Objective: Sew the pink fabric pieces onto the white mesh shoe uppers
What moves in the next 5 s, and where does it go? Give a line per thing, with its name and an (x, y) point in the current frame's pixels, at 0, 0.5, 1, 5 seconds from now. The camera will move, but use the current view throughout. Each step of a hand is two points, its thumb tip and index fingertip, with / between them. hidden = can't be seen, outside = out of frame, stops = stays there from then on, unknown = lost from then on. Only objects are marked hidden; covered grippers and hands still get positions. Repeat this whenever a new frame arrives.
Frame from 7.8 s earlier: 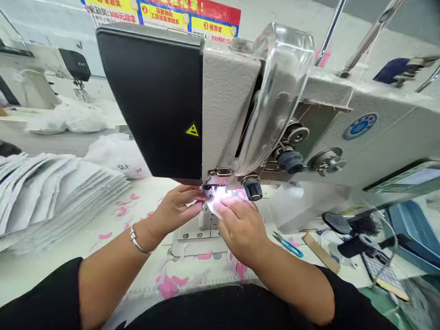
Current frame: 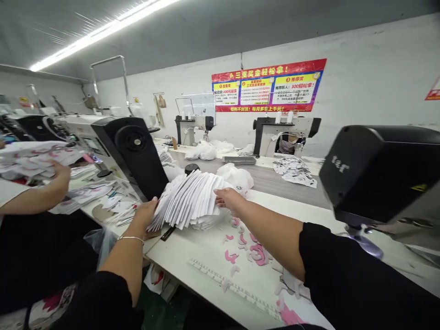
stack of white shoe uppers: (190, 199) (190, 200) (196, 200) (214, 190)
left hand: (159, 199)/(159, 204) (176, 206)/(171, 201) unknown
right hand: (214, 190)/(216, 195) (208, 193)/(216, 187) (215, 196)/(218, 190) (234, 178)/(231, 183)

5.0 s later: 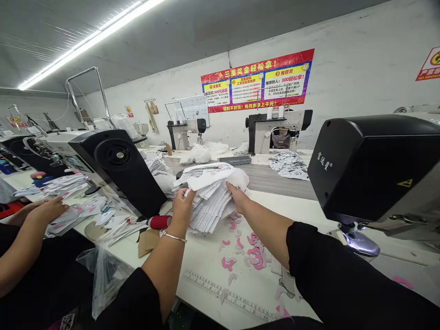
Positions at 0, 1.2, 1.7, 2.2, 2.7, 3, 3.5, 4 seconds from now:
bunch of pink fabric pieces: (252, 252) (252, 252) (252, 252) (252, 252) (280, 286) (253, 250) (248, 245) (247, 247)
left hand: (194, 189)/(191, 191) (252, 290)/(243, 253) outside/(324, 296) outside/(329, 308) outside/(294, 286) (258, 281)/(255, 250) (247, 261)/(231, 233) (250, 222)/(243, 214)
right hand: (226, 182)/(224, 186) outside (392, 287)/(384, 258) outside/(374, 293) outside/(295, 288) (252, 275)/(254, 251) (247, 219)/(253, 212) (246, 217)/(249, 213)

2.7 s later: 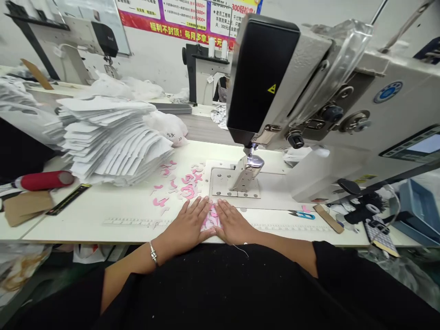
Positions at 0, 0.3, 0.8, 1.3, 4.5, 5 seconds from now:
bunch of pink fabric pieces: (206, 209) (187, 192) (183, 190) (183, 192) hidden (181, 186)
left hand: (213, 232)/(213, 204) (187, 209)/(185, 189) (178, 199)/(162, 181) (182, 168)/(176, 164) unknown
right hand: (212, 228)/(215, 205) (181, 206)/(185, 190) (180, 166)/(187, 160) (178, 165)/(182, 161) outside unknown

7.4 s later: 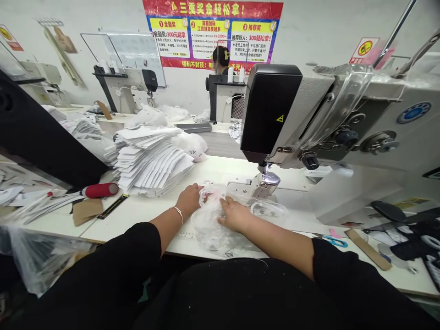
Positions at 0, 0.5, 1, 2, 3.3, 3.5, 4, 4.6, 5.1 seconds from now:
bunch of pink fabric pieces: (206, 196) (185, 179) (213, 194) (229, 218) (231, 224) stops
translucent plastic bag: (217, 225) (208, 215) (214, 233) (222, 237) (234, 227) (234, 226) (227, 227) (225, 232) (229, 238)
left hand: (208, 197)/(205, 193) (190, 171)/(186, 175) (222, 180)/(219, 186) (235, 225)/(236, 209) (217, 203)/(222, 188) (217, 205)/(222, 191) (210, 198)/(209, 197) (197, 162)/(195, 159) (230, 205)/(228, 208)
right hand: (218, 221)/(221, 198) (208, 210)/(211, 190) (208, 219)/(205, 201) (257, 263)/(266, 266) (270, 248)/(279, 249) (267, 246)/(276, 248) (256, 243)/(265, 244) (244, 236)/(256, 238) (256, 254)/(268, 251)

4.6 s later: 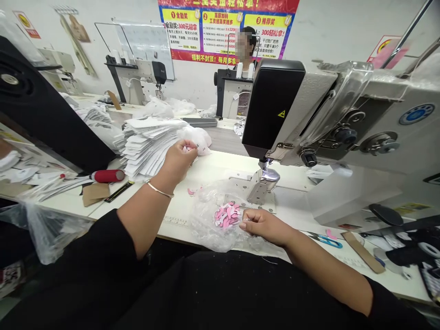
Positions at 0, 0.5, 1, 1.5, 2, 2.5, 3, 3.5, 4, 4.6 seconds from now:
bunch of pink fabric pieces: (228, 215) (228, 215) (228, 215) (228, 215) (228, 215) (228, 215) (228, 215) (228, 215) (228, 215) (216, 224)
translucent plastic bag: (221, 221) (224, 227) (228, 224) (224, 224) (224, 222) (224, 224) (223, 223) (225, 225) (234, 222) (216, 235)
left hand: (199, 153)/(197, 151) (228, 197)/(226, 200) (205, 194)/(202, 186) (202, 189)/(200, 188) (199, 195)/(197, 193) (198, 193)/(194, 192) (199, 196)/(195, 194) (210, 183)/(206, 182) (207, 192)/(204, 179) (210, 158)/(211, 171)
right hand: (239, 226)/(251, 229) (248, 242)/(260, 242) (262, 244)/(273, 247) (254, 241)/(266, 244) (253, 242)/(266, 243) (253, 243)/(266, 246) (250, 240)/(263, 245) (251, 236)/(263, 238) (276, 231)/(277, 231) (263, 209)/(246, 203)

